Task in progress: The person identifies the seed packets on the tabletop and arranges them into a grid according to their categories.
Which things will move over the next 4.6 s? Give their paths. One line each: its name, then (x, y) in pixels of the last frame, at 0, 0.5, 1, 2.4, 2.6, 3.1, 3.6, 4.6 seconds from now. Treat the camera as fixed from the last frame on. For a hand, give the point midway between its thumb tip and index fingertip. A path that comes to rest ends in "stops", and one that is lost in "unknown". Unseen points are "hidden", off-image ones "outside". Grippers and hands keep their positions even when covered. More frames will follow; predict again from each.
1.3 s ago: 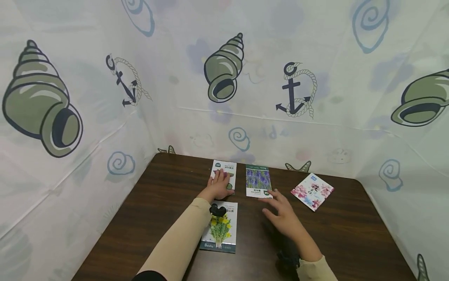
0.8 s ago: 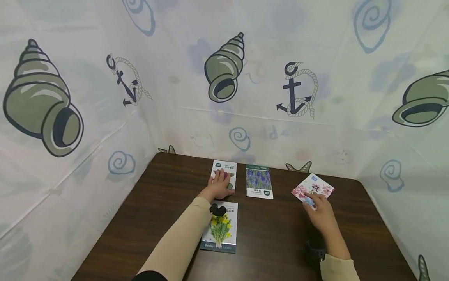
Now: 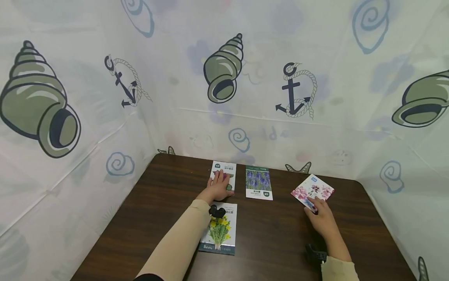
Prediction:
white seed packet with pink flowers: (313, 192) (312, 193) (308, 198) (305, 207) (305, 209) (302, 213) (297, 220) (282, 229)
right hand: (300, 203) (299, 206) (300, 206) (294, 210) (293, 208) (290, 211) (285, 218) (271, 229)

